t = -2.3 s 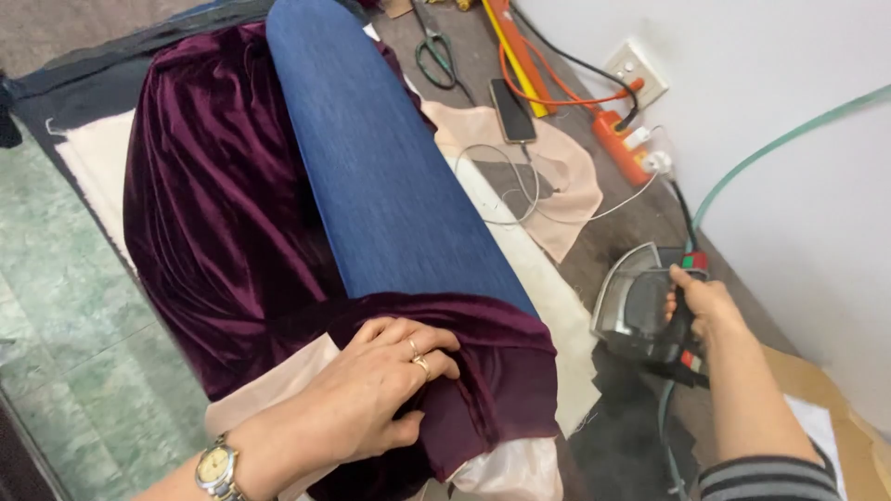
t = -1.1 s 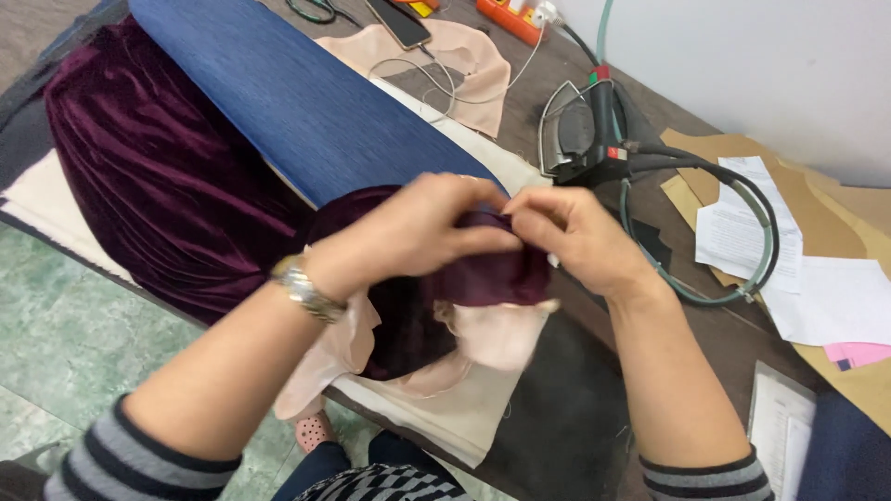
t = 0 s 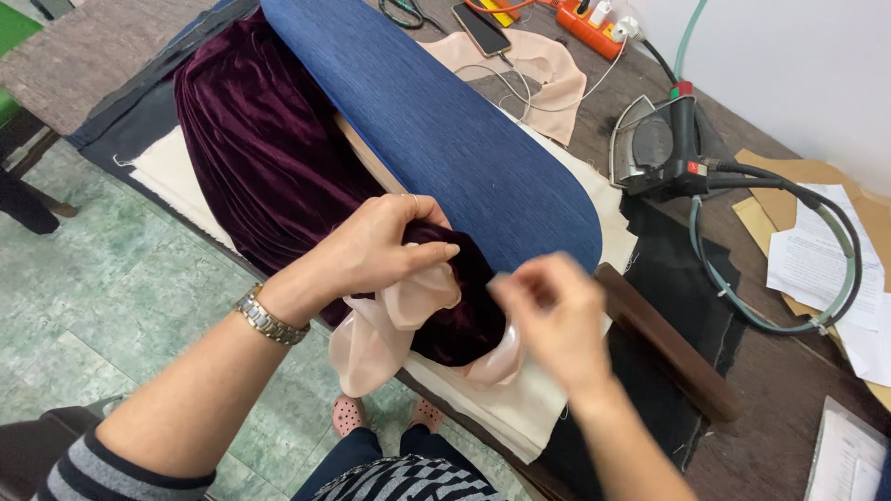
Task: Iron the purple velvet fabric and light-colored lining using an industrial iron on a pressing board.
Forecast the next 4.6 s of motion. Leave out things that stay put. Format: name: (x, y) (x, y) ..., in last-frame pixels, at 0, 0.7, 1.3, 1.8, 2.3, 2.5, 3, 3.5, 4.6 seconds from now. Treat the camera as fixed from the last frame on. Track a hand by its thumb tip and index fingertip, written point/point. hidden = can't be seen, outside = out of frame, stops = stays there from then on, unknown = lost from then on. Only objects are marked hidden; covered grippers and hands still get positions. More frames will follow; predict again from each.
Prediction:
purple velvet garment with light lining: (313, 202) (353, 233) (372, 214) (385, 228) (391, 231) (398, 227) (402, 227) (389, 229) (394, 237)
left hand: (462, 254)/(453, 240) (523, 431)/(540, 392) (497, 273)/(503, 288) (520, 352)/(513, 326) (523, 222)/(515, 239) (550, 262)/(515, 259) (540, 238)/(524, 233) (530, 244)/(517, 229) (551, 319)/(556, 308)
right hand: (496, 280)/(510, 280) (622, 366)/(612, 356) (594, 282)/(598, 268) (610, 314)/(607, 295) (605, 254)/(601, 234) (608, 245)/(602, 236) (607, 224)/(598, 226) (586, 211)/(580, 208) (555, 189)/(553, 196)

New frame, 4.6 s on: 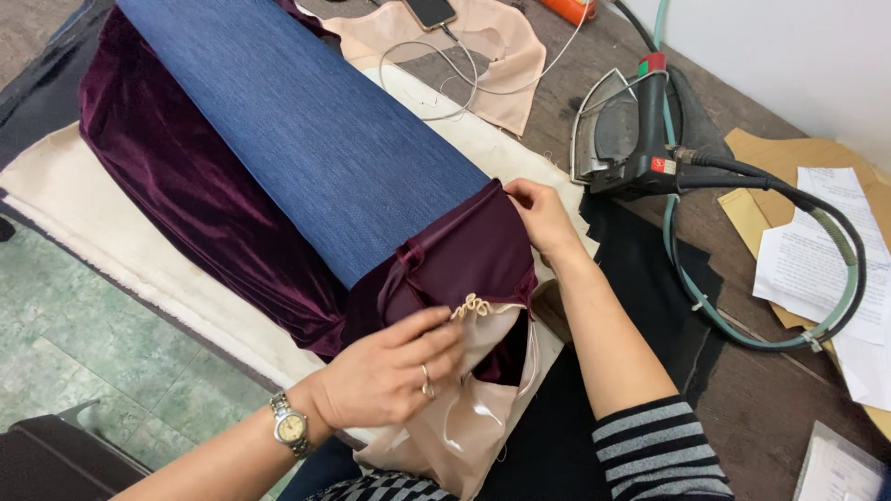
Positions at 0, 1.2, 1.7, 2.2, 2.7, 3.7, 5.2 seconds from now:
left hand: (454, 377)/(466, 359) (467, 335)/(490, 288) (457, 322)/(453, 295) (457, 302)/(457, 295) (459, 320)/(456, 305) (475, 311)/(460, 310) (464, 308)/(485, 296)
right hand: (497, 194)/(494, 202) (534, 254)/(526, 256) (513, 269)/(511, 270) (511, 304)/(505, 286) (508, 291)/(508, 288) (504, 299)/(503, 296) (490, 307)/(509, 295)

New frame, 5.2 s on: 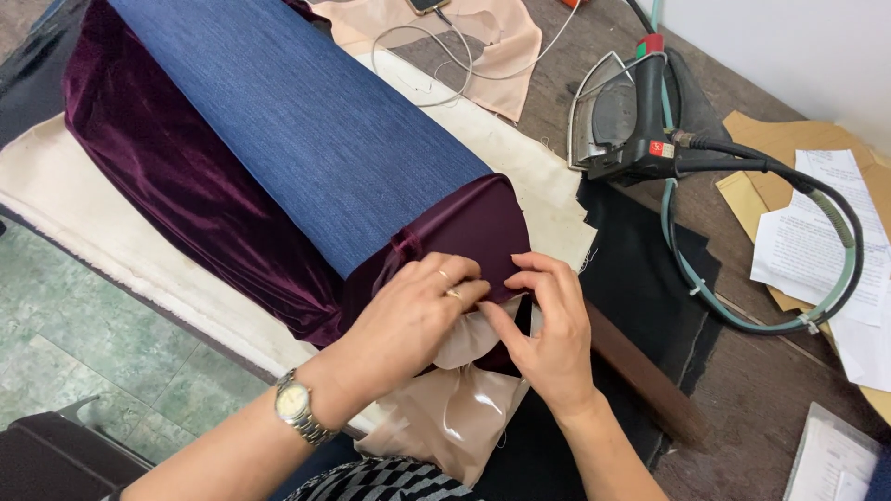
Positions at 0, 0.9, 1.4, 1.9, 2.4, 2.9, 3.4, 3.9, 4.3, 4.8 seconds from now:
industrial steam iron: (624, 116) (624, 116) (628, 127) (685, 190) (602, 321) (649, 355) (630, 332) (558, 347) (529, 349) (609, 347)
purple velvet garment with light lining: (278, 262) (287, 248) (283, 263) (280, 267) (284, 268) (282, 269) (276, 277) (260, 266) (262, 262) (265, 261)
left hand: (461, 302)/(483, 289) (471, 328)/(504, 287) (480, 343)/(508, 300) (460, 320)/(493, 296) (449, 309)/(455, 296) (444, 306)/(443, 303) (440, 320)/(461, 317) (390, 312)/(415, 301) (396, 304)/(427, 291) (392, 299)/(423, 286)
right hand: (488, 300)/(507, 287) (559, 284)/(535, 289) (631, 80)/(636, 98) (709, 118)/(741, 203) (613, 316)/(644, 336) (653, 341)/(703, 357) (654, 315)/(706, 342) (574, 330)/(620, 348) (538, 402)/(605, 379) (620, 347)/(647, 364)

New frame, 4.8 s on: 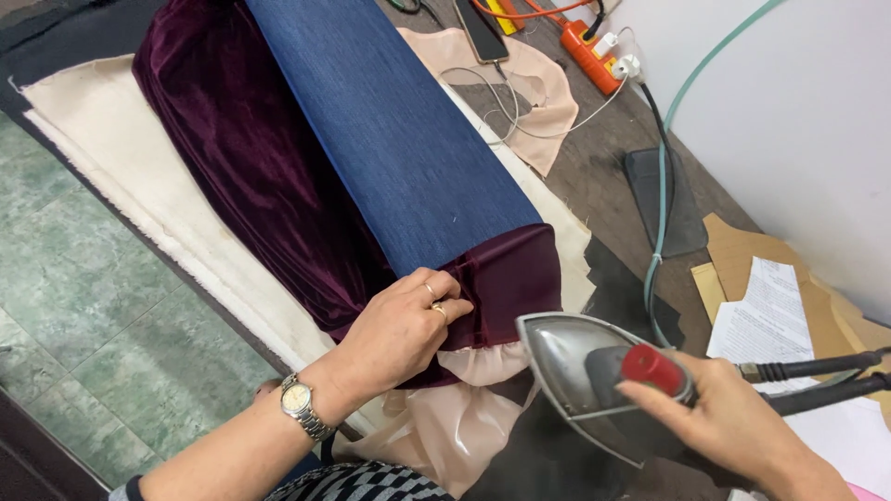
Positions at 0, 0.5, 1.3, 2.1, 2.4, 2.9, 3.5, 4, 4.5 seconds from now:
industrial steam iron: (615, 387) (672, 265) (643, 217) stops
purple velvet garment with light lining: (331, 248) (332, 246) (328, 249) (336, 240) (309, 234) (341, 245) (291, 227) (306, 200) (327, 261)
dark wooden pressing block: hidden hidden (577, 375) (613, 376) (605, 362) (626, 381) stops
left hand: (440, 308)/(469, 302) (446, 314)/(468, 304) (448, 316)/(469, 306) (503, 268)/(491, 249) (554, 266)/(529, 217) (617, 336)/(600, 333) (517, 369)/(496, 321) (448, 339)/(441, 328) (441, 470)/(425, 462)
right hand: (623, 389)/(640, 407) (686, 220)/(694, 248) (572, 409)/(602, 382) (598, 388)/(629, 366) (594, 354)/(620, 328) (554, 372)/(566, 325) (567, 387)/(551, 353) (479, 402)/(471, 367) (564, 465)/(556, 460)

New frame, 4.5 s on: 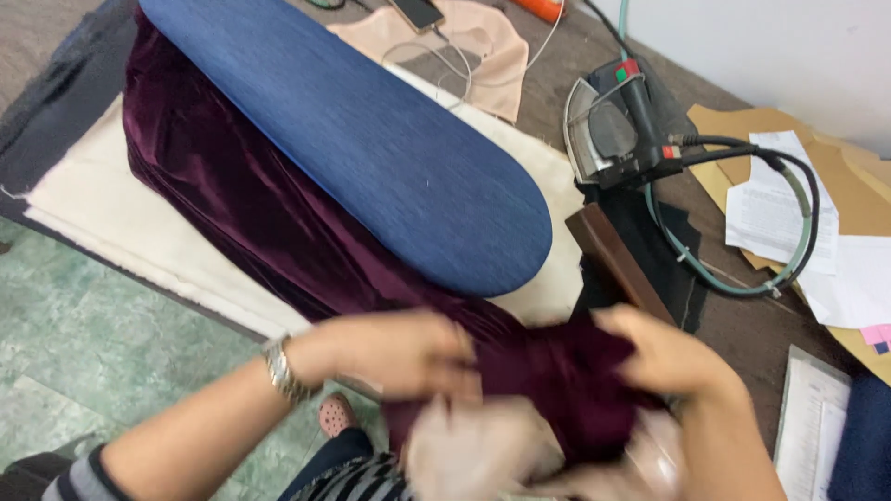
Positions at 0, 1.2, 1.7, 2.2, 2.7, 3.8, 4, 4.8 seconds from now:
purple velvet garment with light lining: (327, 250) (324, 242) (322, 222) (334, 234) (338, 234) (341, 238) (347, 235) (348, 235)
left hand: (478, 396)/(465, 396) (443, 238)/(442, 199) (421, 237)/(420, 211) (498, 211)/(483, 194) (503, 228)/(496, 223) (485, 279)/(523, 272) (511, 298)/(535, 282) (524, 301)/(524, 273)
right hand: (603, 372)/(593, 370) (548, 201)/(548, 180) (569, 237)/(546, 234) (555, 234)/(536, 218) (541, 243)/(522, 233) (559, 283)/(554, 276) (558, 252)/(548, 233) (537, 262)/(546, 233)

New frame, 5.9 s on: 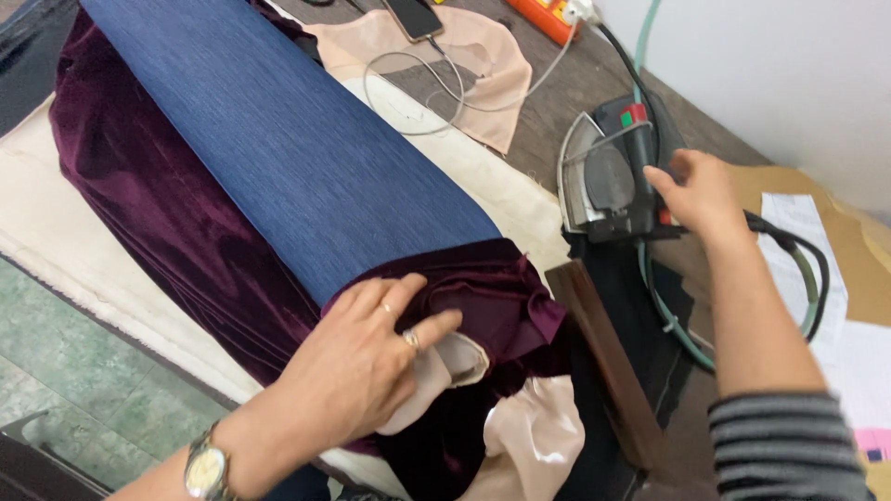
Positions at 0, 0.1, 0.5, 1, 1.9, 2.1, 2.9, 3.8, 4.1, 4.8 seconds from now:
industrial steam iron: (613, 175) (611, 175) (609, 185) (708, 365) (555, 429) (586, 440) (625, 181) (598, 176) stops
purple velvet garment with light lining: (258, 299) (255, 305) (263, 314) (243, 313) (248, 312) (248, 310) (256, 296) (247, 307) (237, 313) (267, 331)
left hand: (414, 367)/(455, 312) (420, 381)/(456, 333) (441, 393)/(471, 343) (445, 388)/(474, 334) (393, 348)/(407, 330) (388, 343)/(401, 326) (406, 340)/(416, 326) (365, 377)/(348, 331) (362, 361)/(368, 340) (419, 377)/(449, 344)
right hand: (647, 169)/(671, 161) (630, 158)/(655, 152) (626, 131)/(633, 158) (758, 281)/(742, 307) (568, 413)/(591, 416) (590, 420)/(601, 416) (642, 125)/(650, 145) (447, 306)/(441, 284) (516, 287)/(511, 272) (642, 355)/(636, 333)

